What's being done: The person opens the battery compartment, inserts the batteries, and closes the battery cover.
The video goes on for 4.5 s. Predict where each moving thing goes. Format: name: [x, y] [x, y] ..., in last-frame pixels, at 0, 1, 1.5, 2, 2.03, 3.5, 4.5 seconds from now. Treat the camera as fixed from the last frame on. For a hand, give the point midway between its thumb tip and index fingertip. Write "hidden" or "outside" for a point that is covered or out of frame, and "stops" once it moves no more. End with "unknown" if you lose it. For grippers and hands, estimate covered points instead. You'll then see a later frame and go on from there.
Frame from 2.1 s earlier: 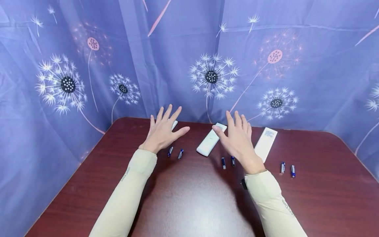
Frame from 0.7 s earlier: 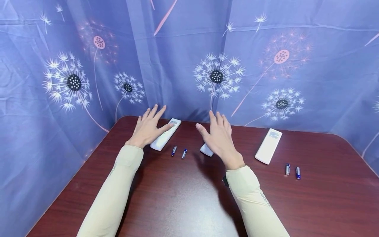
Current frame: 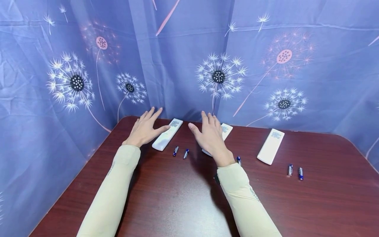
left hand: [167, 117] [164, 120] [164, 123] [164, 124] [164, 124] [168, 128] [171, 128]
right hand: [199, 117] [191, 119] [189, 120] [183, 122] [183, 122] unknown

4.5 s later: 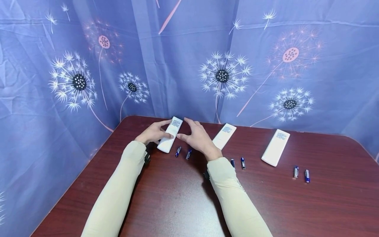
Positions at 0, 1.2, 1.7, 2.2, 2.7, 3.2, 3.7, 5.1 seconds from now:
white remote control: [170, 134] [170, 119] [171, 119] [172, 117] [171, 118] [170, 118] [172, 116] [171, 115]
white battery cover: [167, 143] [169, 130] [171, 130] [173, 128] stops
left hand: [174, 128] [169, 110] [168, 108] [169, 105] [167, 103] [167, 100] stops
right hand: [183, 126] [179, 123] [177, 124] [176, 125] [175, 127] [175, 127] [176, 126] [177, 124]

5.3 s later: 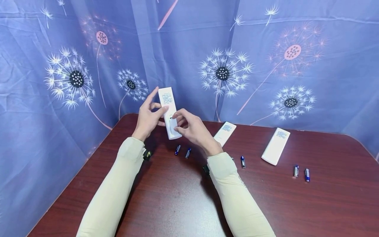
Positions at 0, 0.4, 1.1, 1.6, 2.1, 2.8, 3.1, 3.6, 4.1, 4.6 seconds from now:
white battery cover: [174, 126] [173, 127] [175, 125] [182, 122] [190, 121] [202, 129] [204, 135] [204, 145] [207, 162] [204, 175]
right hand: [176, 123] [176, 123] [178, 120] [186, 118] [194, 117] [205, 125] [206, 131] [207, 142] [209, 159] [206, 171]

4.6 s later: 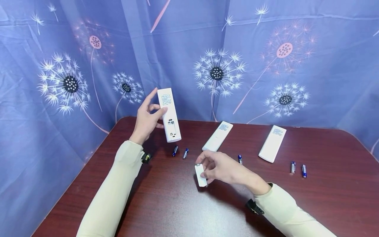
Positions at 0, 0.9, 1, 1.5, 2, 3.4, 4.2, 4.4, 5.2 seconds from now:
white remote control: [169, 115] [169, 115] [169, 115] [168, 115] [168, 114] [163, 113] stops
white battery cover: [201, 175] [204, 184] stops
left hand: [164, 98] [163, 98] [163, 98] [162, 98] [162, 98] [157, 96] stops
right hand: [203, 171] [205, 179] [205, 179] [206, 179] [205, 176] [188, 150] [182, 144] [180, 144] [178, 147]

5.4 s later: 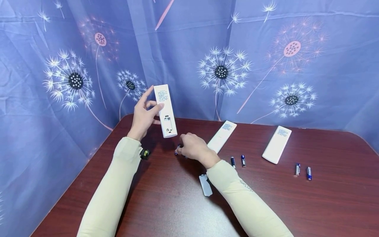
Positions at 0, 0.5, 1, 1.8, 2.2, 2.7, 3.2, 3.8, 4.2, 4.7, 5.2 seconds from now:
blue and silver battery: [178, 150] [178, 149] [178, 149] [177, 149] [177, 149] [177, 150] [177, 150] [178, 145] [179, 142] [182, 134] [188, 129]
right hand: [180, 148] [180, 152] [180, 151] [179, 152] [177, 152] [180, 151] [181, 150] [183, 150] [183, 143] [185, 136] [189, 126]

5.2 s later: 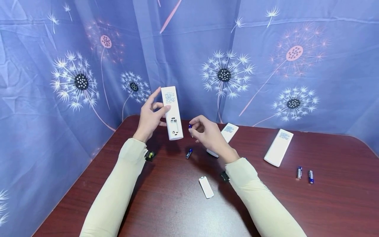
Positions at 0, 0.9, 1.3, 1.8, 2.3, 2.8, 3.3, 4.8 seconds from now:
white remote control: [172, 113] [178, 115] [179, 115] [181, 115] [181, 115] [182, 115] [184, 116] [187, 117]
blue and silver battery: [191, 130] [191, 126] [186, 126] [184, 127] [183, 129] [184, 130] [185, 131] [186, 133]
left hand: [167, 96] [173, 98] [175, 98] [177, 98] [177, 98] [178, 97] [180, 98] [183, 99]
right hand: [192, 128] [192, 122] [188, 123] [187, 123] [186, 125] [186, 124] [188, 124] [191, 114]

